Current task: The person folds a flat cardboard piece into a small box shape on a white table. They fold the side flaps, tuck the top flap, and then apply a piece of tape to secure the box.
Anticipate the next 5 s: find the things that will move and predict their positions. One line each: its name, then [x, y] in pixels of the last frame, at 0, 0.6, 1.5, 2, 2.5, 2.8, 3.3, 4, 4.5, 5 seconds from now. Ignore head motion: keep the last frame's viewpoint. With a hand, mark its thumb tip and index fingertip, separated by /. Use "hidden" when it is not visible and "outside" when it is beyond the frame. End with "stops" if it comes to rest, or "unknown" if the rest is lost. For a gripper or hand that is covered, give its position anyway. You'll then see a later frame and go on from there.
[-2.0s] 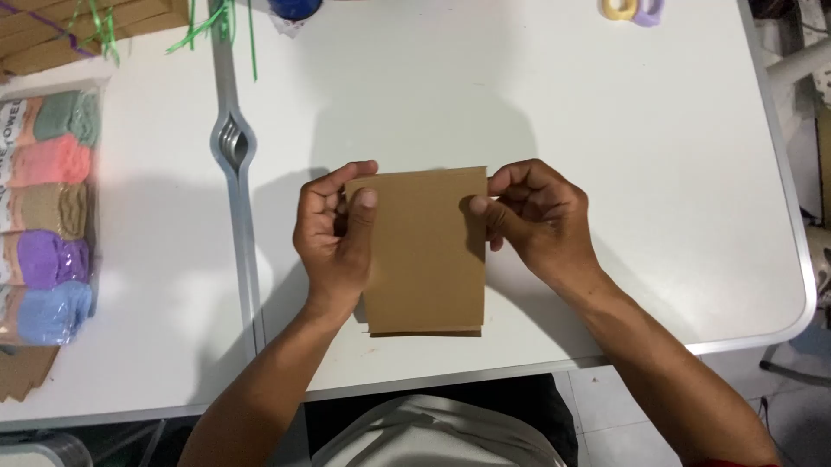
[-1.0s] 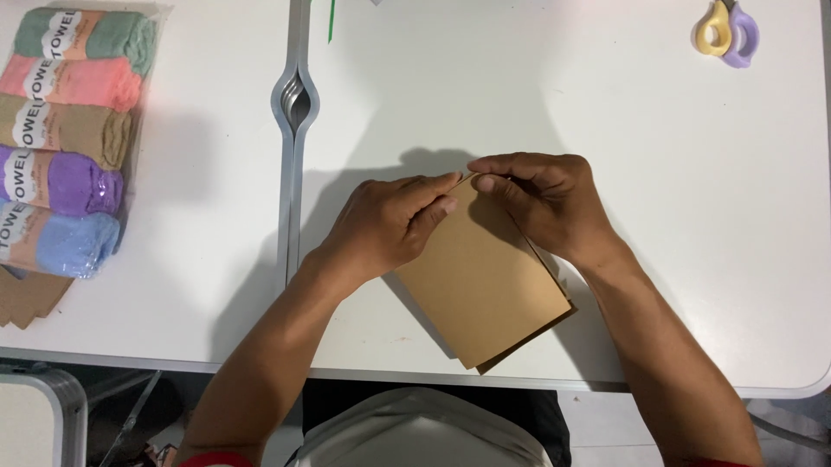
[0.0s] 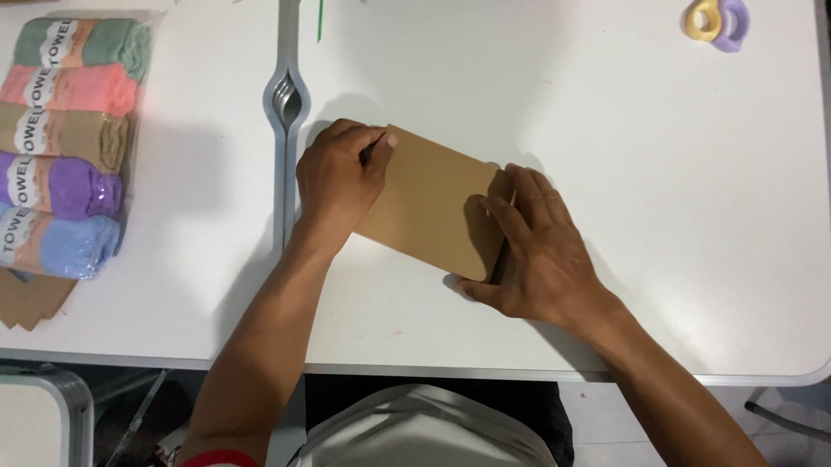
brown cardboard box: [426, 202] [434, 202] [448, 205] stops
left hand: [386, 140]/[390, 146] [403, 162]/[388, 127] [397, 158]/[395, 128] [403, 158]/[398, 131] [404, 160]/[393, 130] [404, 162]/[392, 131] [403, 162]/[392, 130] [407, 157]/[402, 128] stops
right hand: [453, 286]/[480, 198] [452, 294]/[490, 182] [522, 256]/[530, 258] [513, 316]/[487, 269] [499, 306]/[487, 297] [526, 224]/[547, 219] [529, 196]/[526, 174] [543, 205]/[536, 182] [513, 297]/[526, 260] [513, 275]/[505, 271]

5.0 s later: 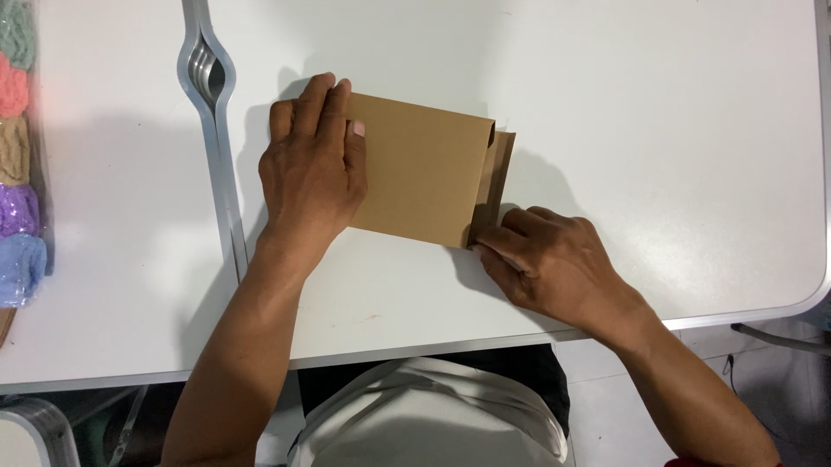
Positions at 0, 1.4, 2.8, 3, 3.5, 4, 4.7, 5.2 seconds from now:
brown cardboard box: [405, 169] [397, 167] [405, 171] [406, 172] [397, 159] [399, 156] [400, 134] [430, 162]
left hand: [351, 126]/[343, 85] [339, 125]/[336, 87] [337, 121]/[339, 73] [347, 122]/[340, 75] [337, 117]/[323, 73] [332, 115]/[317, 71] [318, 150]/[261, 100] [356, 189]/[363, 170]
right hand: [488, 242]/[478, 239] [477, 167]/[494, 159] [509, 147]/[514, 150] [506, 150]/[510, 151] [488, 230]/[494, 126] [480, 220]/[493, 166] [499, 172]/[510, 154] [513, 166]/[536, 142]

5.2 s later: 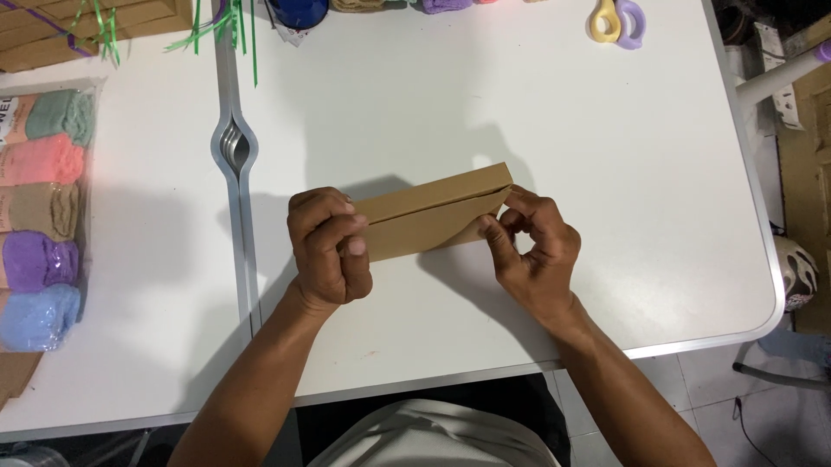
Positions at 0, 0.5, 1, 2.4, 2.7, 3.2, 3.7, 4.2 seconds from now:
brown cardboard box: [415, 217] [421, 227] [402, 227] [399, 239] [399, 241] stops
left hand: [354, 240]/[360, 225] [363, 243]/[368, 232] [320, 235]/[282, 187] [338, 207]/[325, 203] [325, 247]/[339, 238] [341, 228]/[331, 232] [347, 222]/[326, 199] [388, 270]/[358, 210]
right hand: [485, 218]/[501, 198] [510, 220]/[513, 201] [497, 221]/[502, 207] [437, 317]/[434, 210] [425, 310]/[427, 218] [426, 316]/[424, 223] [422, 317]/[422, 225] [405, 334]/[413, 217]

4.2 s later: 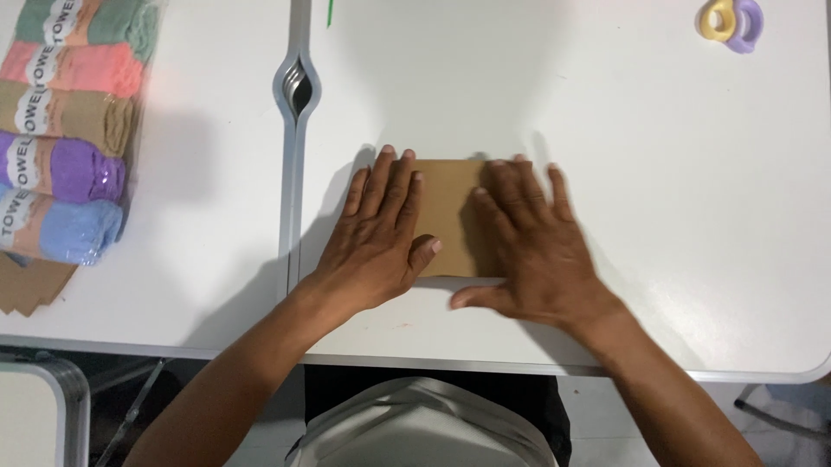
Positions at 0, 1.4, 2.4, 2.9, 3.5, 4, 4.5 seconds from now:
brown cardboard box: [454, 218] [458, 234] [457, 231] [448, 232] [449, 228] [450, 226] [447, 205]
left hand: [439, 242]/[420, 173] [426, 222]/[412, 169] [405, 197]/[409, 176] [386, 200]/[387, 187] [388, 199]/[387, 190] [390, 198]/[385, 190] [372, 189]/[378, 167]
right hand: [451, 310]/[478, 191] [534, 183]/[531, 163] [487, 305]/[538, 186] [483, 295]/[547, 183] [501, 273]/[525, 234] [510, 191]/[511, 182] [525, 192]/[534, 178]

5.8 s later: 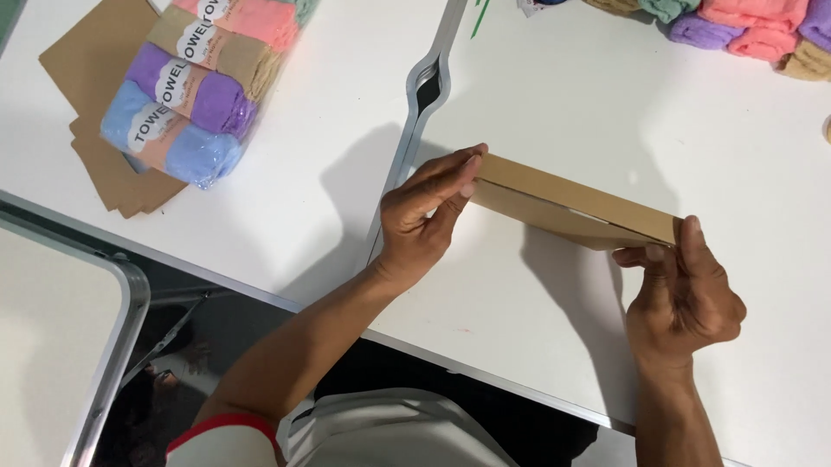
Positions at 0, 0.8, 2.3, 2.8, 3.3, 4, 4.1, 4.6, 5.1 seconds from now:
brown cardboard box: [574, 205] [546, 239] [560, 204] [554, 200] [556, 199] [564, 199] [565, 199] [567, 196] [578, 189]
left hand: [465, 185]/[476, 167] [473, 202]/[472, 196] [484, 186]/[481, 190] [481, 186]/[479, 188] [481, 187]/[480, 190] [484, 187]/[482, 188] [484, 186]/[484, 186] [480, 185]/[481, 187] [489, 184]/[490, 179]
right hand: [666, 248]/[688, 228] [641, 244]/[653, 217] [541, 267]/[536, 271] [529, 273]/[517, 274] [520, 275]/[525, 274] [518, 275]/[541, 271] [520, 276]/[533, 277] [535, 300]/[543, 286] [547, 273]/[544, 275]

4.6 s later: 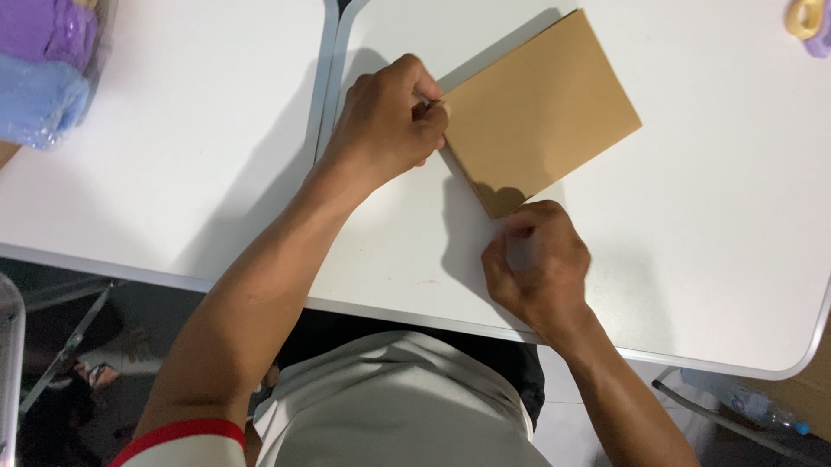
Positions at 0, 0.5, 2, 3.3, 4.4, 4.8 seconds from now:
brown cardboard box: [539, 113] [549, 102] [549, 91] [566, 80] [562, 89] [548, 83]
left hand: [432, 109]/[433, 111] [443, 106]/[443, 99] [432, 135]/[440, 127] [550, 180]/[534, 182] [523, 179]/[516, 184] [522, 179]/[523, 192]
right hand: [504, 239]/[513, 223] [516, 208]/[515, 212] [530, 190]/[570, 159] [600, 198]/[577, 206] [581, 191]/[574, 198] [569, 183]/[572, 193]

